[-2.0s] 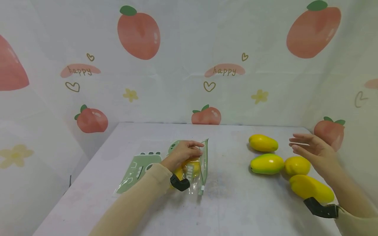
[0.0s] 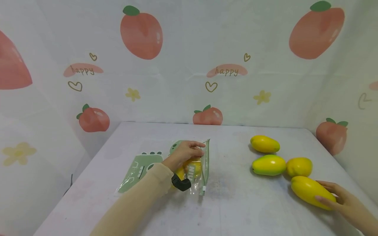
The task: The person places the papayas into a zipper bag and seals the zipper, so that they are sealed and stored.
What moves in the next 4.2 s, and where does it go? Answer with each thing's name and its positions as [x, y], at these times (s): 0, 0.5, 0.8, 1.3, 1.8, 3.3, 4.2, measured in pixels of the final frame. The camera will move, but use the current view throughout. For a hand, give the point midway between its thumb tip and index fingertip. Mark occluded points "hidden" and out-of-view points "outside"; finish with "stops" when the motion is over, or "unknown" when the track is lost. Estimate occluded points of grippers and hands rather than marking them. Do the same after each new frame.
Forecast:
long yellow papaya: [313, 193] [312, 193] [310, 189] [292, 173] [266, 164] [223, 172] [219, 172]
right hand: [317, 189] [316, 189] [313, 187] [295, 172] [269, 162] [221, 169] [216, 170]

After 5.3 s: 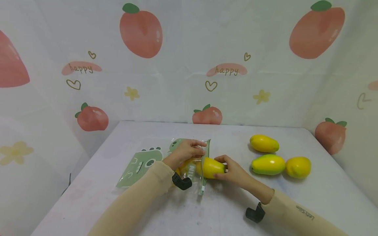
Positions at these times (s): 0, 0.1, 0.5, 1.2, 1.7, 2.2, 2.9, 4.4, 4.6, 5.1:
long yellow papaya: [211, 168] [210, 168] [206, 169] [198, 170] [194, 171] [191, 171] stops
right hand: [213, 168] [212, 168] [212, 168] [209, 170] [207, 172] [204, 173] [206, 172] [267, 146] [268, 148] [266, 151]

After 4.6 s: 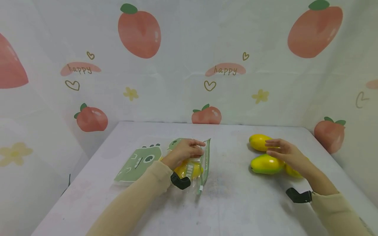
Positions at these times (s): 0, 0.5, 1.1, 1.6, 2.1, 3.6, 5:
yellow papaya with green stripe: [268, 164] [267, 165] [264, 172] [260, 175] [260, 176] [249, 167] [223, 163]
right hand: [267, 148] [265, 151] [258, 162] [254, 169] [254, 171] [250, 164] [225, 162]

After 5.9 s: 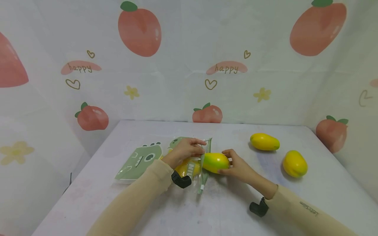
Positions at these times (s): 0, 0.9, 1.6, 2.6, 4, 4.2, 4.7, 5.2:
yellow papaya with green stripe: [214, 163] [200, 161] [191, 161] stops
right hand: [219, 163] [211, 165] [203, 167] [211, 163] [292, 139] [299, 145] [306, 156] [299, 158]

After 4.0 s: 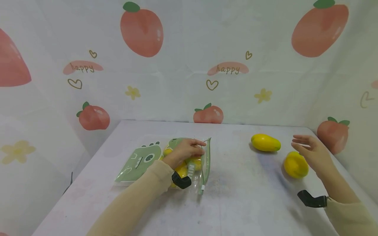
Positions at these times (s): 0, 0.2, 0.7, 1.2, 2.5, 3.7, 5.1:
plump yellow papaya: [296, 165] [296, 165] [296, 165] [294, 164] [284, 161] [243, 159] [217, 173]
right hand: [294, 140] [301, 146] [307, 157] [300, 160] [287, 157] [243, 157] [216, 172]

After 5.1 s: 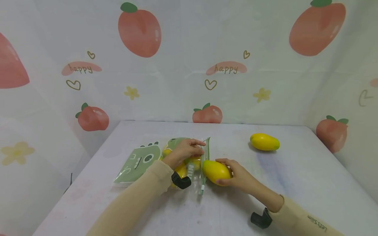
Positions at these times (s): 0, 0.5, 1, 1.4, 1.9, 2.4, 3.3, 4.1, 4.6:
plump yellow papaya: [216, 172] [212, 170] [207, 168] [201, 167] [197, 167] [191, 166] stops
right hand: [215, 172] [213, 171] [210, 168] [209, 168] [207, 167] [204, 167] [205, 167] [230, 144] [258, 124]

